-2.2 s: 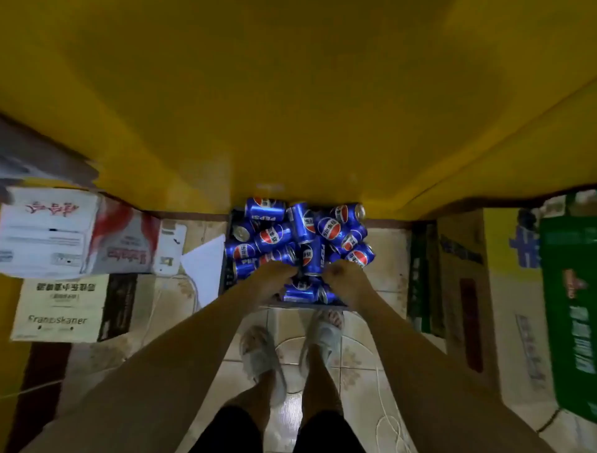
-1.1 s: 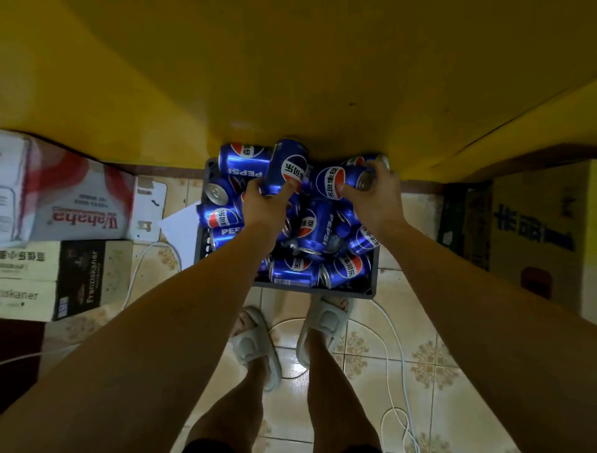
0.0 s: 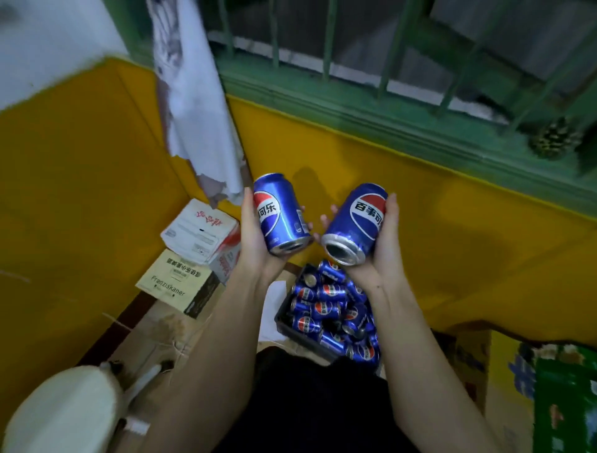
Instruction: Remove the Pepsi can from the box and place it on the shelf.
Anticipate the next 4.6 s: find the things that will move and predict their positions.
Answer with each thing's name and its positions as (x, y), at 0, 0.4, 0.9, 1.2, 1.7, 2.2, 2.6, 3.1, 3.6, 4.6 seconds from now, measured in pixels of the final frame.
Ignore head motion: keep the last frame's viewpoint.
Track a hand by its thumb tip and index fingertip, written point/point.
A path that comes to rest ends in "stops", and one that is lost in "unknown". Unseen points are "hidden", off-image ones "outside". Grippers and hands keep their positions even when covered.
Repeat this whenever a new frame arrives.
blue Pepsi can: (280, 215) (222, 260) outside hidden hidden hidden hidden hidden hidden hidden
blue Pepsi can: (356, 223) (315, 221) outside hidden hidden hidden hidden hidden hidden hidden
left hand: (256, 188)/(297, 201) (191, 250)/(237, 234) outside unknown
right hand: (386, 193)/(341, 201) (327, 197)/(289, 213) outside unknown

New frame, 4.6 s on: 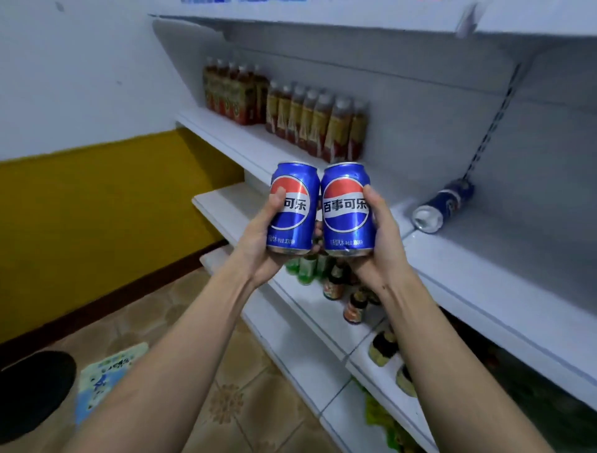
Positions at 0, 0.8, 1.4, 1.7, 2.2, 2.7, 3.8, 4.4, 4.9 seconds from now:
blue Pepsi can: (292, 208) (502, 167) (514, 170) (505, 176) (498, 183) (511, 179) (499, 213) hidden hidden
blue Pepsi can: (347, 208) (578, 175) (557, 177) (543, 183) (530, 191) (534, 189) (539, 230) hidden hidden
left hand: (294, 193)/(319, 204) (504, 155)/(512, 172) (526, 179)/(523, 157) (514, 187)/(511, 162) (502, 197)/(501, 172) (514, 187)/(507, 166) unknown
right hand: (353, 187)/(322, 200) (572, 172)/(558, 176) (539, 180)/(565, 170) (526, 195)/(559, 178) (519, 205)/(545, 187) (520, 202)/(549, 189) unknown

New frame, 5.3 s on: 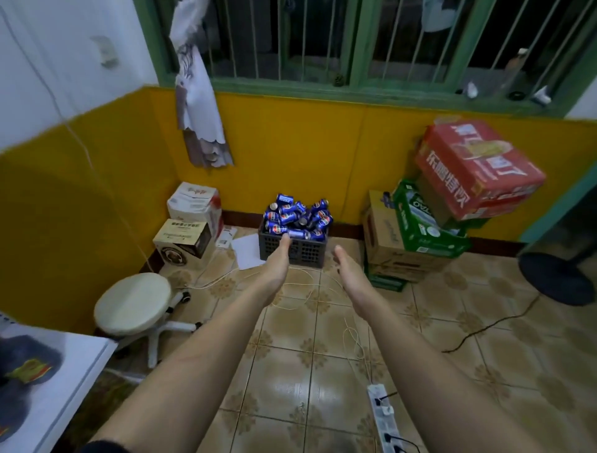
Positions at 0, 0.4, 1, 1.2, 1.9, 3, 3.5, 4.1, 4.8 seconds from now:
blue Pepsi can: hidden hidden (289, 217) (289, 217) (289, 217) (284, 216) (269, 178) (222, 122) (219, 117)
blue Pepsi can: hidden hidden (305, 218) (305, 218) (305, 218) (303, 212) (286, 168) (257, 115) (228, 107)
left hand: (286, 234)/(295, 239) (305, 182)/(309, 191) (285, 157)/(287, 172) (282, 159)/(283, 172) (287, 209)/(284, 212) (285, 216)/(278, 214) (267, 175)/(260, 176) (212, 116)/(227, 120) (214, 122)/(211, 122)
right hand: (339, 245)/(330, 248) (337, 195)/(328, 201) (304, 167)/(299, 174) (296, 164)/(296, 173) (306, 210)/(303, 207) (306, 215)/(303, 207) (278, 161)/(286, 170) (259, 103)/(250, 115) (238, 100)/(223, 108)

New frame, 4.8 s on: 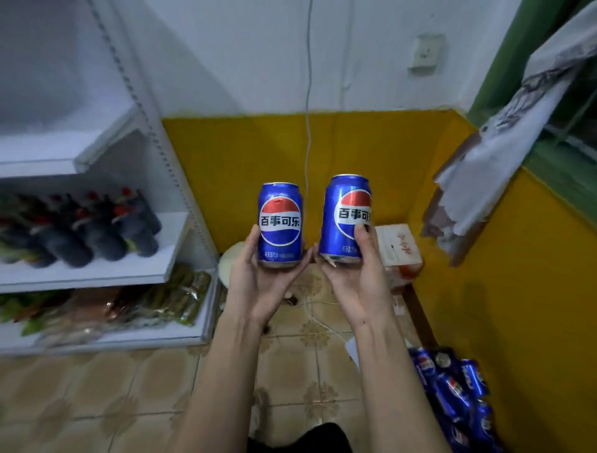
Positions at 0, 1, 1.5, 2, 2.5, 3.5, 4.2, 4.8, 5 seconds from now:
blue Pepsi can: (280, 224) outside outside outside outside outside outside outside outside
blue Pepsi can: (346, 219) outside outside outside outside outside outside outside outside
left hand: (263, 225)/(285, 218) outside outside outside outside outside outside outside outside
right hand: (353, 224)/(347, 212) outside outside outside outside outside outside outside outside

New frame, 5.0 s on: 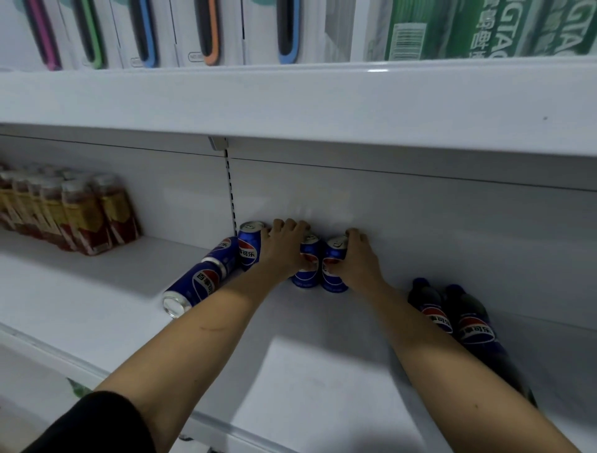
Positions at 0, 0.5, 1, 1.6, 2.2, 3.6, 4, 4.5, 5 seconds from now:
blue Pepsi can: (308, 261) (311, 264) (300, 274) (300, 274) hidden hidden hidden hidden hidden
blue Pepsi can: (337, 263) (338, 266) (332, 278) (332, 278) hidden hidden hidden hidden hidden
left hand: (314, 263)/(305, 225) (316, 250)/(297, 230) (304, 253)/(304, 258) outside unknown
right hand: (325, 265)/(345, 236) (333, 256)/(344, 243) (373, 274)/(365, 274) unknown

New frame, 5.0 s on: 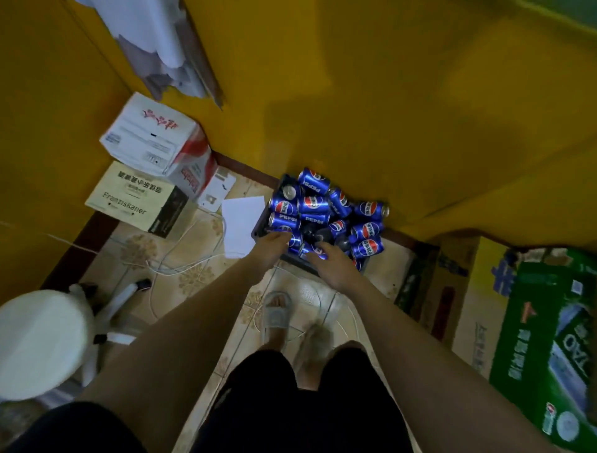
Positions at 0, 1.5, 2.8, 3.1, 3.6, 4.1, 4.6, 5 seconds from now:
blue Pepsi can: (292, 241) (288, 233) (269, 206) (210, 223) (105, 359) hidden hidden hidden
blue Pepsi can: (314, 205) (308, 207) (299, 201) (275, 216) (194, 283) outside hidden hidden
left hand: (293, 235)/(294, 242) (304, 236)/(273, 224) (274, 203)/(263, 199) (220, 225)/(225, 220) (124, 363)/(130, 289) unknown
right hand: (307, 250)/(307, 248) (307, 221)/(310, 200) (290, 199)/(292, 191) (269, 198)/(262, 210) (166, 301)/(159, 253) unknown

